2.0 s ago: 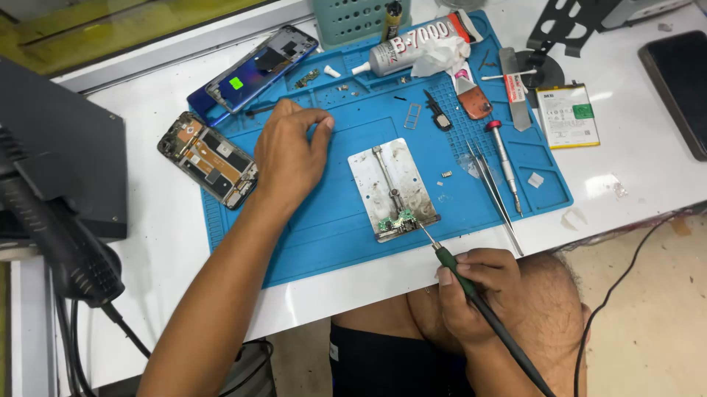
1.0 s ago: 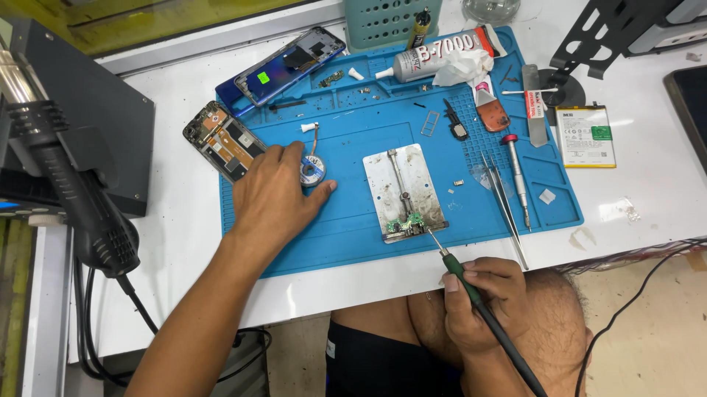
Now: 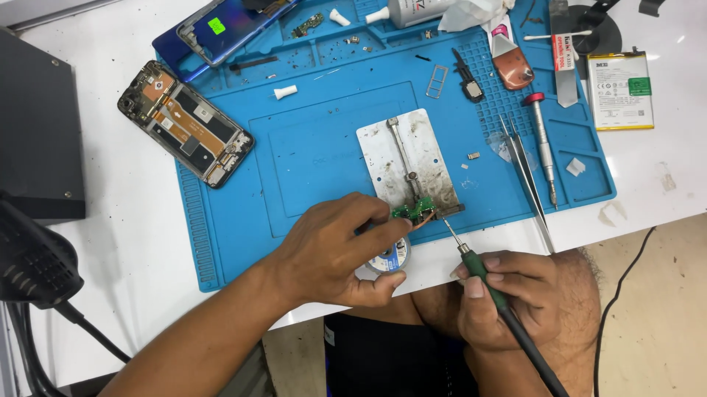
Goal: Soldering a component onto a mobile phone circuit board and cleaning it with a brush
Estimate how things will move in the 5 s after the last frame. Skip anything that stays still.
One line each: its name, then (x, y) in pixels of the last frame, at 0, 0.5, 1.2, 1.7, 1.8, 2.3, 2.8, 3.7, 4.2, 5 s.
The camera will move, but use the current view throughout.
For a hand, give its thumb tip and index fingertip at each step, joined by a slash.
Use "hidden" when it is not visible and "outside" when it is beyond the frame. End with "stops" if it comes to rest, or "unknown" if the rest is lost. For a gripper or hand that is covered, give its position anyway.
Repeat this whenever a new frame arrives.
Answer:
green and black soldering iron: (503, 308) (488, 305) (479, 306) (475, 305) (474, 305) (473, 305) (473, 306) stops
desoldering wick spool: (387, 251) (386, 248) (385, 246) (384, 244) (385, 243) (387, 245) (389, 249) (388, 250) (385, 243) (383, 233)
left hand: (401, 273)/(408, 228) (402, 270)/(405, 225) (402, 268)/(404, 222) (403, 266)/(405, 222) (402, 266)/(403, 222) (403, 267)/(405, 222) (405, 273)/(411, 228) (404, 273)/(409, 230) (401, 264)/(408, 223) (400, 251)/(400, 210)
right hand: (478, 277)/(498, 282) (463, 273)/(481, 276) (453, 270)/(471, 277) (451, 274)/(466, 279) (449, 274)/(466, 278) (448, 275)/(464, 280) (449, 273)/(463, 280) (449, 276)/(463, 280) (448, 275)/(462, 281) (447, 274)/(457, 281)

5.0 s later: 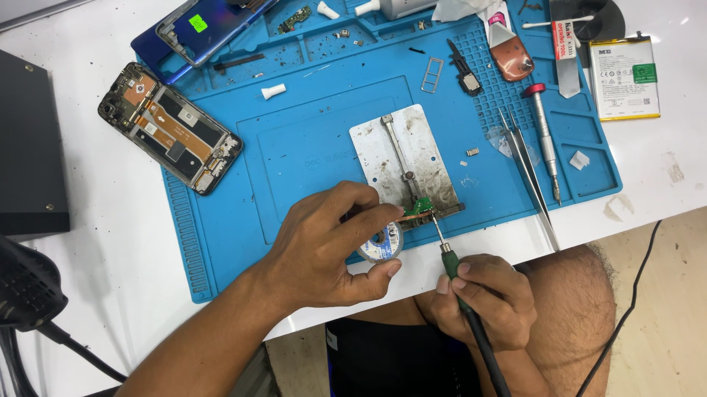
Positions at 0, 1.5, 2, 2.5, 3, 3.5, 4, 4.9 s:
desoldering wick spool: (379, 239) (386, 257) stops
left hand: (397, 258)/(396, 214) (400, 280)/(408, 233) (399, 278)/(405, 230) (401, 272)/(405, 221) (402, 271)/(408, 225) stops
right hand: (447, 277)/(458, 284) (449, 278)/(464, 285) (448, 280)/(463, 285) (459, 281)/(477, 285) (455, 277)/(472, 282) (454, 277)/(470, 284) stops

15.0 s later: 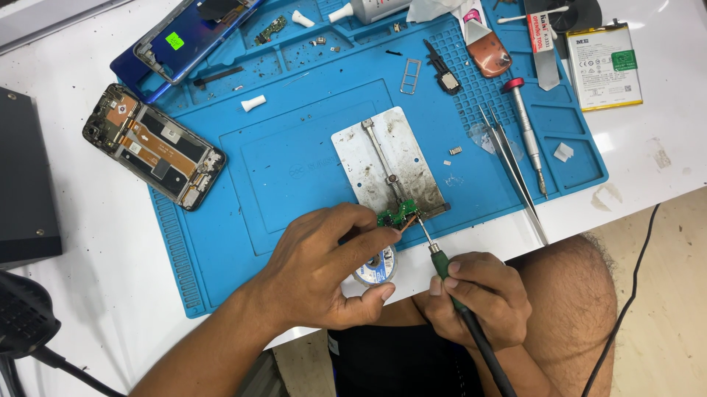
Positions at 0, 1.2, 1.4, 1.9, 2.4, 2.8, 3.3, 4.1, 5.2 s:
desoldering wick spool: (373, 262) (368, 237) (367, 238) (370, 233) (371, 199) hidden hidden hidden (371, 232)
left hand: (391, 283)/(393, 239) (387, 257)/(382, 209) (386, 255)/(381, 210) (370, 244)/(399, 212) (401, 222)/(399, 218) (400, 215)/(400, 211) (394, 210)/(398, 209) (387, 216)/(394, 205) (381, 243)/(398, 223)

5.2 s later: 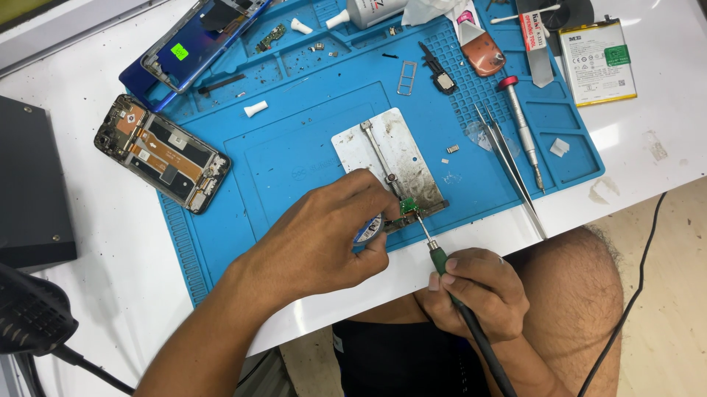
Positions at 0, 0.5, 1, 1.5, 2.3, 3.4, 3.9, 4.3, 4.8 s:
desoldering wick spool: (369, 229) (371, 230) (372, 227) (373, 230) (370, 221) (367, 218) (366, 214) stops
left hand: (379, 239)/(395, 220) (384, 238)/(400, 222) (386, 232)/(400, 215) (385, 238)/(402, 222) (385, 226)/(397, 205) (378, 223)/(387, 205) (378, 218)/(384, 199) (380, 217)/(384, 197) (379, 216)/(386, 194)
right hand: (433, 275)/(447, 281) (434, 275)/(446, 281) (434, 274)/(448, 281) (434, 275)/(448, 282) (448, 274)/(465, 280) (439, 269)/(457, 274) (435, 272)/(453, 275) stops

